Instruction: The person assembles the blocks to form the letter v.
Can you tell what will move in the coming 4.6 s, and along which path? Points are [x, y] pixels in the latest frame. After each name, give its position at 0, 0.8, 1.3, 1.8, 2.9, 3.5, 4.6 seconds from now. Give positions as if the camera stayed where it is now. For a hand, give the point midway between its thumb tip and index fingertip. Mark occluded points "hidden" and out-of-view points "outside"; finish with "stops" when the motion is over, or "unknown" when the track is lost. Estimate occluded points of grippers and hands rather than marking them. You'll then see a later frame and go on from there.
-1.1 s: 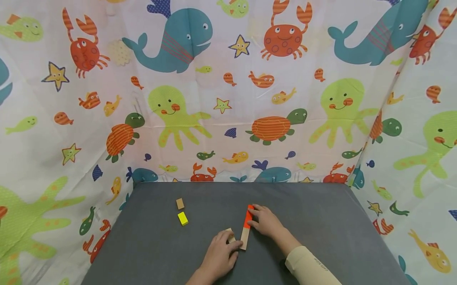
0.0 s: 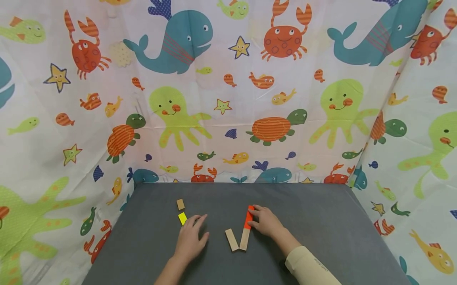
yellow block: [183, 219] [183, 219] [185, 220] [186, 222] [190, 218] [198, 218] [210, 217]
left hand: [210, 222] [189, 219] [189, 219] [190, 219] [195, 216] [202, 216] [215, 216]

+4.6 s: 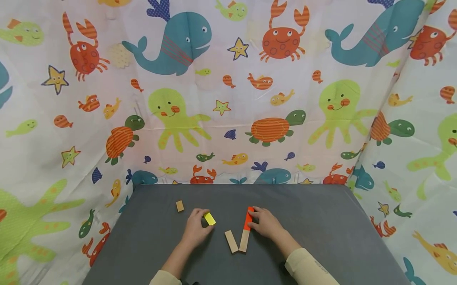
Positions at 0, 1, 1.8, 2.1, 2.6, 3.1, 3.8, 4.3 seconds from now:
yellow block: [209, 219] [218, 219] [225, 223] stops
left hand: [214, 217] [223, 217] [229, 221] [229, 223] [229, 222] [229, 223] [224, 219] [215, 214]

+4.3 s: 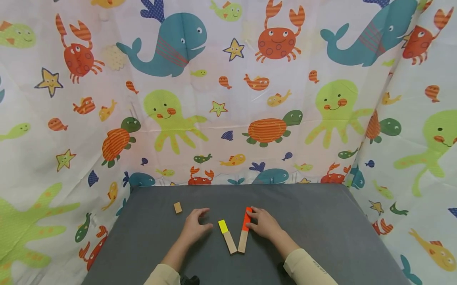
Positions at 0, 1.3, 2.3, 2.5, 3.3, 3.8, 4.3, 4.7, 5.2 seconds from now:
short plain wooden block: [178, 207] [178, 207] [178, 207] [178, 207] [179, 209] [179, 209] [181, 209] [184, 206] [189, 204]
left hand: [213, 216] [196, 209] [186, 204] [184, 203] [182, 207] [182, 207] [184, 206] [188, 204] [193, 203]

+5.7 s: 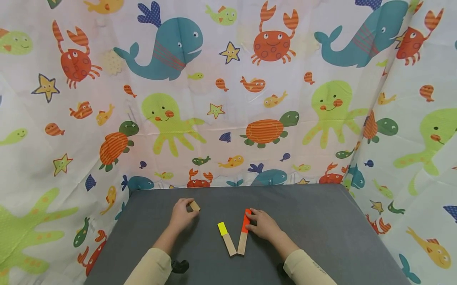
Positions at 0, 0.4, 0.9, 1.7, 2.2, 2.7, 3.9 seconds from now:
short plain wooden block: [194, 207] [200, 207] [209, 210] [216, 213] [216, 214] stops
left hand: [198, 204] [204, 205] [213, 208] [219, 211] [220, 213] stops

